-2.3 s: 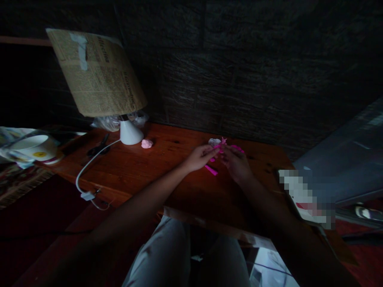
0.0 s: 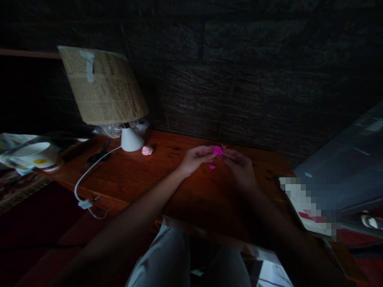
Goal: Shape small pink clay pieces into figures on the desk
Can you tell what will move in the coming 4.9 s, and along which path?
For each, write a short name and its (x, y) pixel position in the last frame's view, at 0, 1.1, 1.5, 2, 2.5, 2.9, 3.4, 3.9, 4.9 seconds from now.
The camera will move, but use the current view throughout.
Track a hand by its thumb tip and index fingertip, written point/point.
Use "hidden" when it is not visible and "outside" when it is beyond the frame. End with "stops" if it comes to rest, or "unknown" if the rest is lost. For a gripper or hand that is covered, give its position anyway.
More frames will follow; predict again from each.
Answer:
small magenta clay piece: (218, 151) (220, 154) (221, 154) (220, 156) (218, 152) (219, 154) (219, 157) stops
left hand: (216, 157)/(215, 151) (217, 159)/(218, 155) (219, 160)/(219, 156) (217, 159)/(219, 156) (216, 157)/(217, 153) (217, 158)/(219, 153) (217, 158)/(218, 155) stops

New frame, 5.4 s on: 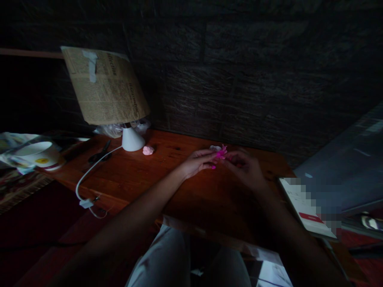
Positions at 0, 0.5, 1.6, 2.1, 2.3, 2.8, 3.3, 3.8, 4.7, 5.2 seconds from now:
small magenta clay piece: (220, 155) (220, 156) (221, 155) (223, 158) (225, 164) (224, 173) (224, 173) (224, 173) (224, 173) hidden
small magenta clay piece: (214, 167) (214, 167) (214, 167) (214, 167) (213, 167) (218, 163) stops
left hand: (216, 156)/(219, 154) (219, 159)/(221, 156) (217, 159)/(219, 154) (214, 157)/(213, 153) (213, 167)/(213, 164) (218, 166)/(219, 163) (221, 164)/(221, 159) (222, 165)/(225, 159) (223, 168)/(225, 158) (219, 166)/(222, 159)
right hand: (221, 161)/(224, 158) (222, 161)/(220, 160) (222, 163)/(224, 148) (221, 164)/(221, 157) (225, 169)/(221, 164) (227, 167)/(223, 163) (223, 161)/(220, 159) (221, 162)/(217, 160) (219, 162)/(219, 164) (217, 163)/(214, 164)

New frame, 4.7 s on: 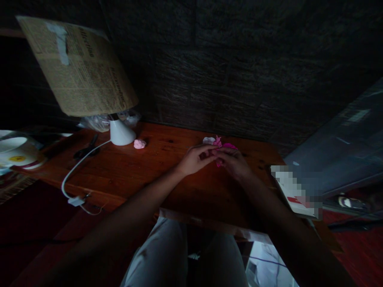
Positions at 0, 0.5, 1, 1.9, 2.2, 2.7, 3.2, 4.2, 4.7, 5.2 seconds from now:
left hand: (217, 159)/(219, 149) (213, 157)/(216, 150) (214, 156)/(214, 153) (211, 155)/(206, 163) (214, 158)/(211, 161) (215, 161)/(218, 152) (215, 160)/(216, 155) (216, 156)/(216, 154) (214, 162)/(217, 154) (217, 163)/(219, 156)

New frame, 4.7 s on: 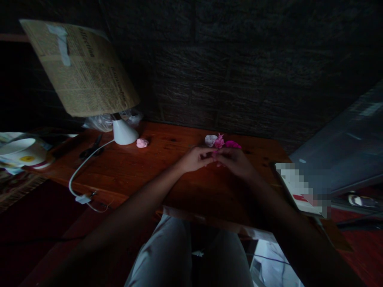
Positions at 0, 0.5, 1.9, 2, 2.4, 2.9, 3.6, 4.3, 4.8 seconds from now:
small magenta clay piece: (215, 154) (216, 152) (215, 150) (215, 150) (214, 149) stops
left hand: (216, 160)/(220, 152) (219, 161)/(221, 154) (216, 146)/(215, 154) (216, 146)/(215, 154) (216, 146)/(212, 155) (216, 146)/(214, 155) (212, 143)/(211, 154) (215, 146)/(215, 153) (214, 149)/(212, 155)
right hand: (212, 156)/(213, 160) (212, 152)/(215, 160) (215, 148)/(213, 153) (214, 148)/(213, 153) (214, 148)/(212, 152) stops

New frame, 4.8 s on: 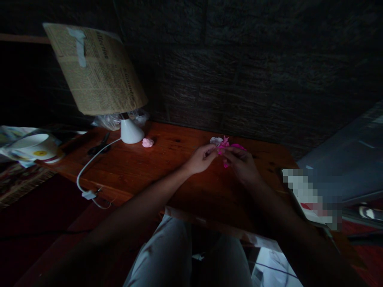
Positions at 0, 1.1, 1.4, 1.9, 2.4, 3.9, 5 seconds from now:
small magenta clay piece: (221, 149) (223, 150) (219, 150) (219, 151) (221, 152) (222, 153) (233, 144)
left hand: (219, 151)/(217, 157) (223, 150)/(216, 157) (221, 146)/(216, 153) (222, 148)/(216, 155) (222, 149)/(217, 158) (226, 155)/(224, 160) (219, 167)/(233, 163)
right hand: (220, 151)/(218, 152) (224, 148)/(224, 156) (221, 149)/(220, 155) (221, 149)/(217, 153) (222, 149)/(219, 153) (222, 148)/(220, 153) (228, 146)/(229, 152)

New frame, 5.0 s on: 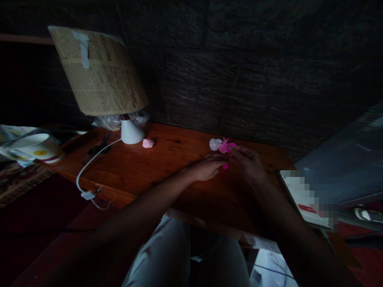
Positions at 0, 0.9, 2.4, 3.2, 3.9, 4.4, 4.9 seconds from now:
small magenta clay piece: (226, 167) (223, 154) (224, 152) (224, 148) stops
small magenta clay piece: (232, 146) (234, 145) (227, 148) (225, 147) stops
left hand: (218, 168)/(232, 164) (226, 161)/(224, 154) (225, 159)/(222, 149) (224, 156)/(224, 147) (222, 152)/(222, 145) stops
right hand: (228, 148)/(228, 153) (232, 148)/(233, 142) (229, 149)/(229, 147) stops

